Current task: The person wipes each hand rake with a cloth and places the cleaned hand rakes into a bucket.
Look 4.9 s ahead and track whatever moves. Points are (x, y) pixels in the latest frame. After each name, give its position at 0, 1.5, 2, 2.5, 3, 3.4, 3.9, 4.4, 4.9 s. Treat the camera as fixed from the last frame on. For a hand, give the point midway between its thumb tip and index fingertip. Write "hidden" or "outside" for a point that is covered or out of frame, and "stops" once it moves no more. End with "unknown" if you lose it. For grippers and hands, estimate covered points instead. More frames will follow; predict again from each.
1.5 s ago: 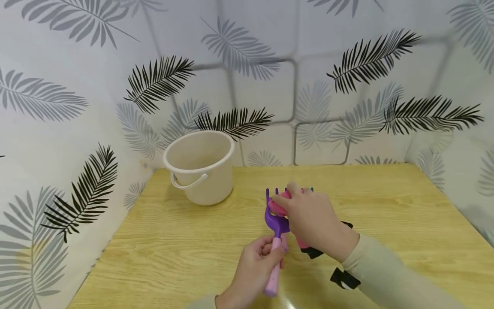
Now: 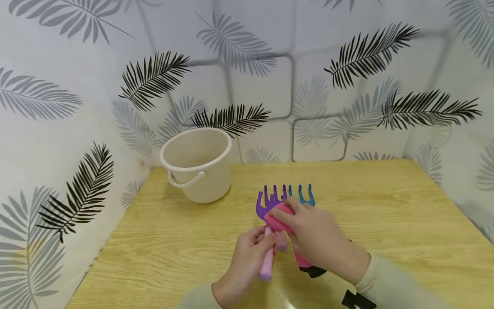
purple hand rake with pink handle: (269, 229) (277, 235) (269, 231) (266, 223) (228, 174) (196, 148) (196, 147) (195, 158) (193, 160)
pink cloth with black trim: (280, 218) (282, 202) (281, 218) (298, 205) (308, 205) (309, 207) (314, 210) (312, 215) (311, 215)
left hand: (275, 225) (285, 232) (276, 226) (272, 227) (236, 177) (207, 148) (205, 148) (208, 164) (212, 158)
right hand: (279, 214) (284, 202) (276, 215) (290, 198) (295, 197) (297, 199) (303, 204) (302, 207) (301, 208)

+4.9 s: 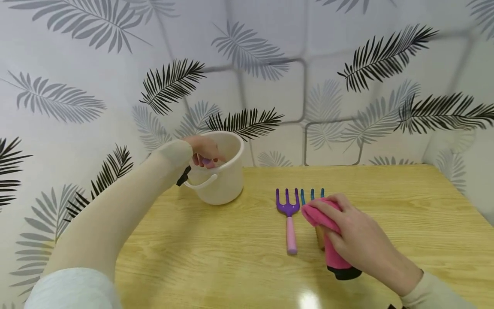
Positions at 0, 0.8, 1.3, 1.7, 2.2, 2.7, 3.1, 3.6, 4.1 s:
purple hand rake with pink handle: (289, 220) (289, 220) (290, 215) (285, 210) (285, 219) (277, 224) (282, 227) (294, 232) (289, 228)
pink cloth with black trim: (323, 218) (335, 220) (336, 225) (336, 225) (319, 217) (295, 220) (297, 217) (297, 216) (311, 222)
left hand: (224, 161) (281, 225) (292, 229) (289, 221) (289, 229) (291, 239) (295, 246) (301, 254) (296, 250)
right hand: (313, 211) (322, 211) (323, 216) (322, 218) (310, 213) (295, 218) (296, 217) (295, 214) (308, 220)

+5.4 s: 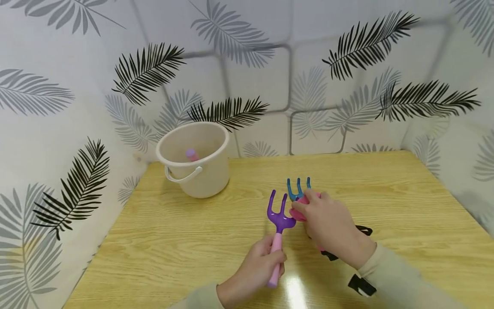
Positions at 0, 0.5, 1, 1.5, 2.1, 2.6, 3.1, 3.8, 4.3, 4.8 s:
pink cloth with black trim: (301, 209) (296, 206) (286, 213) (282, 215) (285, 201) (281, 221) (276, 218) (274, 195) (276, 218) (273, 213)
left hand: (285, 242) (283, 242) (284, 247) (281, 243) (287, 246) (283, 245) (282, 246) (284, 252) (281, 247) (284, 252)
right hand: (298, 209) (294, 205) (284, 210) (279, 211) (289, 200) (280, 215) (276, 211) (278, 196) (278, 214) (276, 211)

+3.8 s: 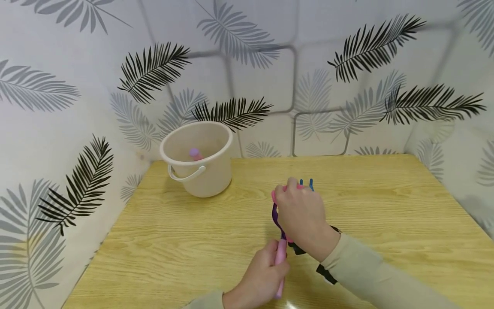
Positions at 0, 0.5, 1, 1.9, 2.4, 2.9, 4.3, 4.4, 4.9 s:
purple hand rake with pink handle: (283, 242) (278, 239) (281, 242) (280, 241) (283, 242) (279, 236) (274, 233) (272, 233) (280, 238)
pink cloth with black trim: (277, 196) (279, 219) (276, 214) (289, 231) (287, 221) (283, 219) (295, 205) (289, 214) (285, 207)
left hand: (286, 253) (283, 248) (286, 253) (286, 251) (287, 253) (286, 245) (282, 241) (281, 241) (285, 248)
right hand: (281, 197) (281, 214) (279, 211) (289, 227) (289, 218) (284, 216) (294, 202) (288, 209) (287, 203)

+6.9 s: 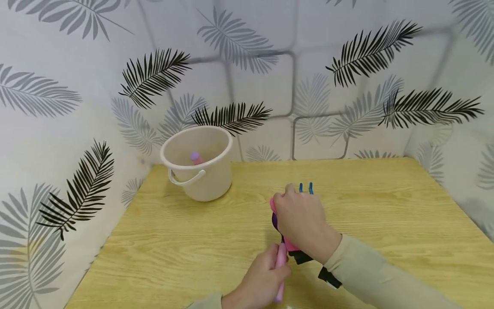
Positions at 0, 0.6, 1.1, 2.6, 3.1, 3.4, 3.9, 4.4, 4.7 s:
purple hand rake with pink handle: (283, 245) (277, 241) (275, 240) (275, 240) (277, 241) stops
pink cloth with black trim: (276, 205) (287, 228) (286, 226) (291, 227) (298, 207) (295, 210) (289, 213) (286, 205) (281, 210)
right hand: (281, 205) (284, 222) (286, 220) (289, 221) (301, 204) (295, 208) (290, 210) (291, 204) (284, 207)

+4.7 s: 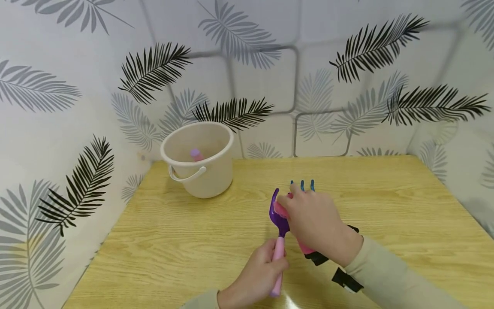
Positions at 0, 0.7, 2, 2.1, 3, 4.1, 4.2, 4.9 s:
pink cloth with black trim: (283, 208) (276, 219) (286, 228) (286, 230) (296, 196) (300, 210) (300, 205) (289, 224)
right hand: (286, 205) (280, 216) (290, 225) (289, 227) (294, 198) (301, 207) (302, 202) (291, 223)

